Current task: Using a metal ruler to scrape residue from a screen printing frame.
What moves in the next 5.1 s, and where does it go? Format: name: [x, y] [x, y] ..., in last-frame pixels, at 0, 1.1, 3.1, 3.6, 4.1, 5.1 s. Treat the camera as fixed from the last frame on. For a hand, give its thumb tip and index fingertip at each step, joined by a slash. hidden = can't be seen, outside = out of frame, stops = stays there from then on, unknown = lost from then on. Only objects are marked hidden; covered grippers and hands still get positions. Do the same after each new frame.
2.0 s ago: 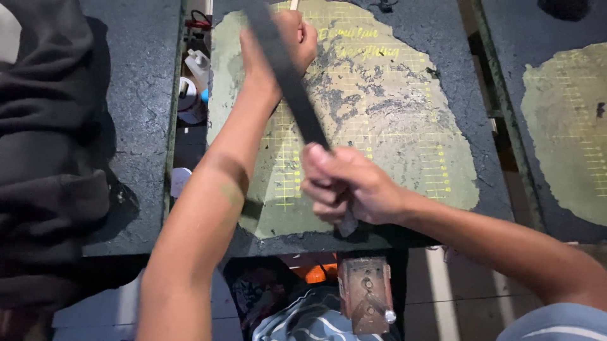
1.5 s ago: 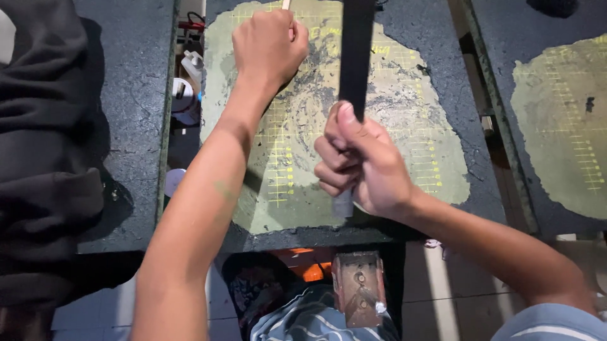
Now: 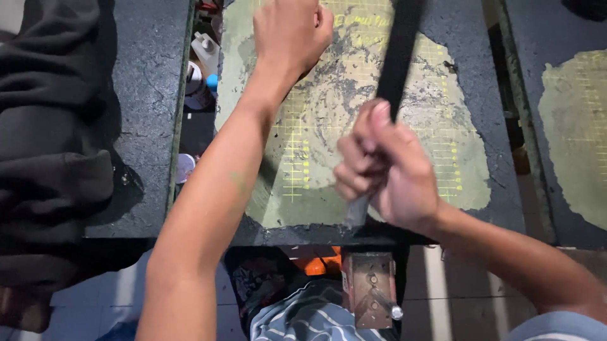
long metal ruler: [389, 90] [337, 95] [349, 71] [358, 57] [354, 79] [356, 101]
right hand: [381, 108]/[371, 150] [325, 143]/[332, 174] [344, 108]/[333, 147] [345, 110]/[337, 148] [348, 107]/[338, 146] [353, 111]/[341, 147]

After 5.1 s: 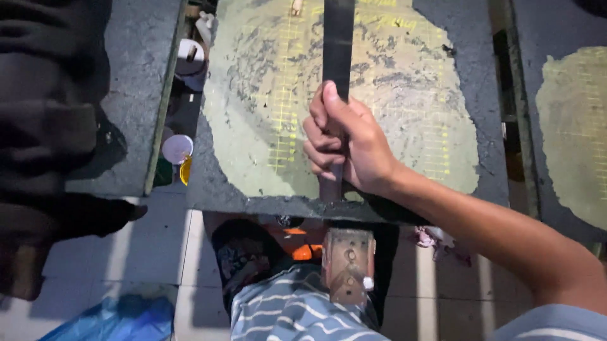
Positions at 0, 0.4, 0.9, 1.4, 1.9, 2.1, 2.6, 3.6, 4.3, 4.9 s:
long metal ruler: [337, 71] [383, 39] [338, 60] [322, 74] [322, 73] [330, 68] [331, 72] [327, 75] [334, 71] [328, 70]
left hand: [335, 316]/outside [255, 285]/outside [283, 208]/[274, 202] [280, 198]/[268, 198] [277, 200]/[269, 193] [257, 202]/[266, 201] [263, 202]/[269, 192] [272, 196]/[272, 202] [276, 204]/[271, 186] [259, 186]/[236, 191]
right hand: [333, 81]/[320, 120] [372, 46]/[357, 89] [325, 74]/[312, 111] [304, 110]/[293, 118] [296, 127]/[297, 132] [302, 114]/[296, 119] [297, 129]/[295, 133] [290, 162]/[291, 143] [294, 154]/[289, 150] [289, 171]/[288, 164]

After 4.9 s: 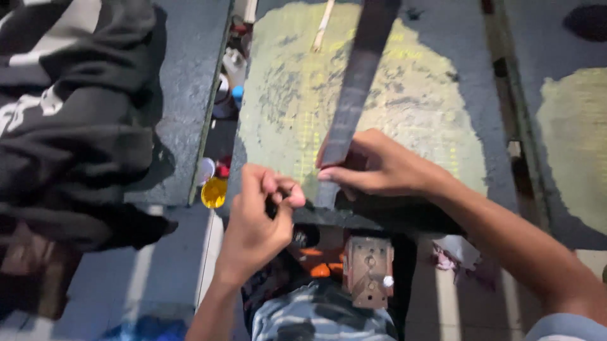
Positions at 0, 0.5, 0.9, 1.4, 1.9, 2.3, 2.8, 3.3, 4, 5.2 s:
long metal ruler: [355, 95] [377, 84] [366, 94] [347, 92] [355, 95] [353, 92] [366, 90] [370, 93] [364, 94] [353, 97]
left hand: [295, 191]/[277, 195] [267, 186]/[245, 195] [275, 185]/[254, 187] [306, 186]/[269, 177] [292, 184]/[276, 169] [284, 185]/[273, 164] [345, 159]/[349, 122] [347, 162]/[356, 156] [343, 158]/[356, 148] [339, 157]/[353, 146]
right hand: [323, 177]/[321, 171] [331, 162]/[325, 155] [330, 162]/[326, 151] [320, 177]/[318, 174] [328, 160]/[320, 153] [322, 170]/[317, 161] [332, 179]/[341, 177] [336, 177]/[336, 177] [334, 182]/[340, 183] [334, 184]/[335, 185]

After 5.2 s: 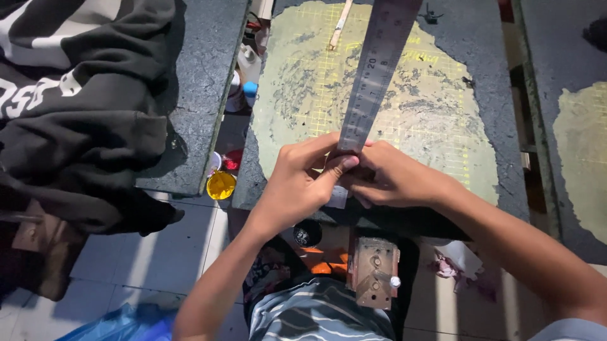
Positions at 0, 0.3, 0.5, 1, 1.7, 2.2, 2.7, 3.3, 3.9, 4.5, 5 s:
long metal ruler: [367, 95] [359, 101] [353, 100] [362, 96] [368, 94] [363, 98] [375, 101] [380, 105] [384, 104] [392, 105] [372, 102]
left hand: [350, 154]/[366, 144] [347, 162]/[362, 154] [349, 160]/[359, 150] [357, 150]/[368, 138] [366, 146]/[378, 136] [359, 154]/[370, 149] [376, 151]/[386, 140] [370, 182]/[359, 159] [369, 183]/[360, 164] [361, 198]/[346, 198] [356, 191]/[335, 200]
right hand: [342, 181]/[344, 182] [342, 186]/[343, 187] [340, 187]/[341, 188] [344, 172]/[341, 171] [349, 173]/[351, 175] [347, 180]/[344, 177] [353, 178]/[349, 173] [360, 200]/[366, 189] [358, 199]/[365, 191] [361, 203]/[353, 196] [354, 199]/[346, 194]

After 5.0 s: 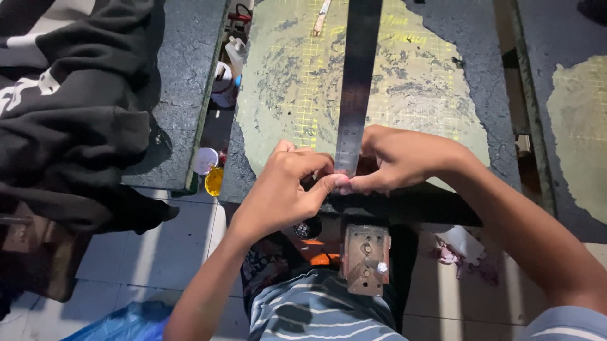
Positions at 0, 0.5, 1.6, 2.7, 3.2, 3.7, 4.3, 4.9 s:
long metal ruler: [356, 87] [367, 79] [369, 91] [396, 91] [402, 86] [404, 76] [389, 84] [427, 82]
left hand: [343, 179]/[323, 190] [344, 180]/[326, 193] [361, 176]/[357, 165] [367, 174]/[359, 185] [359, 180]/[357, 195] [362, 181]/[356, 197] [395, 163]/[391, 139] [417, 163]/[408, 150]
right hand: [342, 187]/[334, 183] [345, 185]/[340, 183] [364, 184]/[366, 179] [368, 185]/[374, 187] [365, 190]/[367, 189] [365, 190]/[371, 192] [373, 186]/[376, 172] [391, 185]/[390, 173]

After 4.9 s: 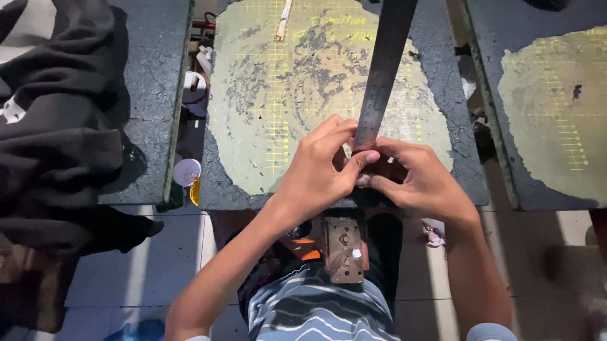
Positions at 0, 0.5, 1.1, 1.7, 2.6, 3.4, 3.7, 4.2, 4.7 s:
long metal ruler: [380, 78] [388, 82] [368, 83] [368, 82] [390, 81] [395, 87] [390, 90] [495, 78] [461, 75]
left hand: [379, 153]/[371, 142] [368, 171]/[350, 170] [366, 170]/[354, 179] [370, 175]/[356, 186] [390, 161]/[379, 158] [396, 169]/[385, 174] [401, 180]/[385, 181] [436, 112]/[424, 106] [390, 80]/[379, 69]
right hand: [360, 176]/[358, 166] [359, 178]/[362, 171] [361, 175]/[368, 184] [362, 181]/[352, 181] [376, 165]/[380, 162] [385, 179]/[389, 179] [384, 186]/[387, 182] [447, 141]/[456, 125] [416, 159]/[420, 138]

